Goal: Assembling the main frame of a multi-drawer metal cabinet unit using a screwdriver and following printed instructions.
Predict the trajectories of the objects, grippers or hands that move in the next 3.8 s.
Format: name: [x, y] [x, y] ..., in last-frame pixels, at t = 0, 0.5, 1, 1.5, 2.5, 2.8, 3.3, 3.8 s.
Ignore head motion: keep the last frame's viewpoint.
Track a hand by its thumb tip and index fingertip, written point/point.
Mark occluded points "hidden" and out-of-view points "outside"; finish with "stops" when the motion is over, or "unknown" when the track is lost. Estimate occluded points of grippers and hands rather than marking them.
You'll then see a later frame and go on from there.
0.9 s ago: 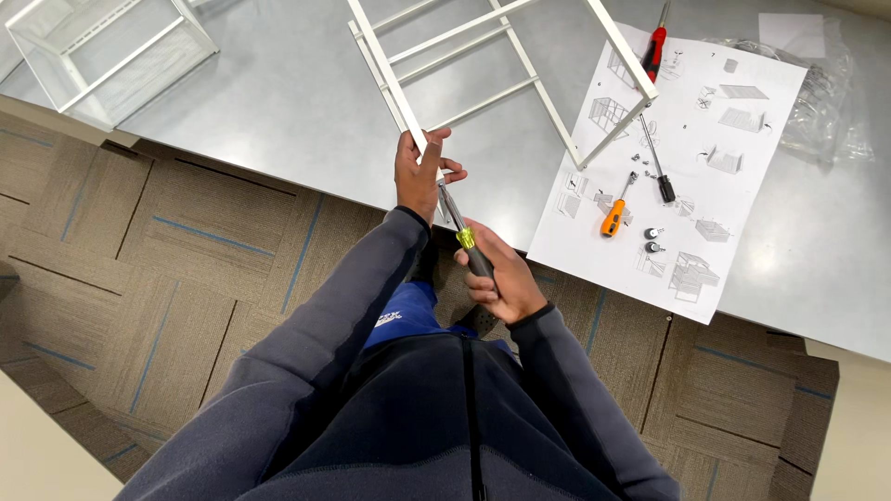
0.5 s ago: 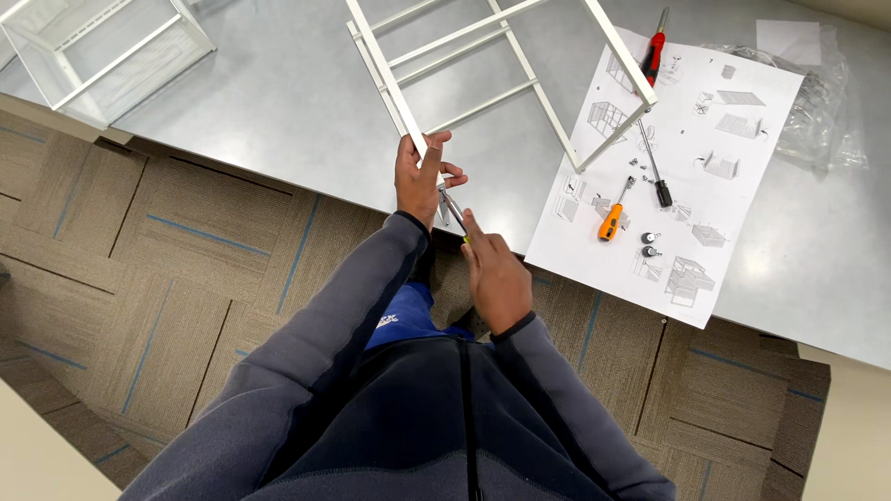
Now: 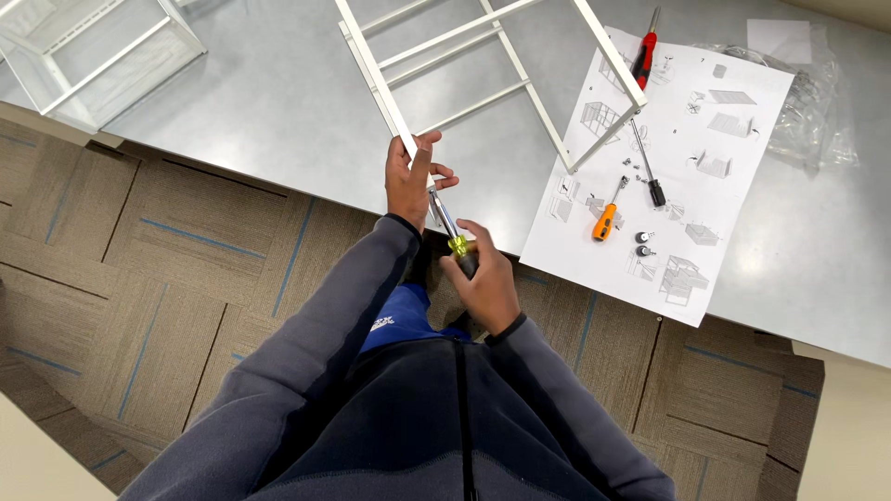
yellow and black handled screwdriver: [457, 244] [456, 243] [451, 239] [449, 234] [443, 230] [440, 228] [436, 228] [539, 260]
left hand: [426, 139]/[422, 145] [424, 136]/[422, 141] [423, 137]/[421, 143] [423, 133]/[421, 138] [416, 128]/[415, 135] [416, 128]/[416, 135] [412, 119]/[412, 128] [400, 120]/[402, 126]
right hand: [443, 258]/[461, 219] [464, 231]/[443, 225] [447, 245]/[449, 212] [445, 239]/[449, 211] [444, 221]/[425, 223] [433, 222]/[423, 226] [433, 215]/[420, 222] [529, 262]/[536, 251]

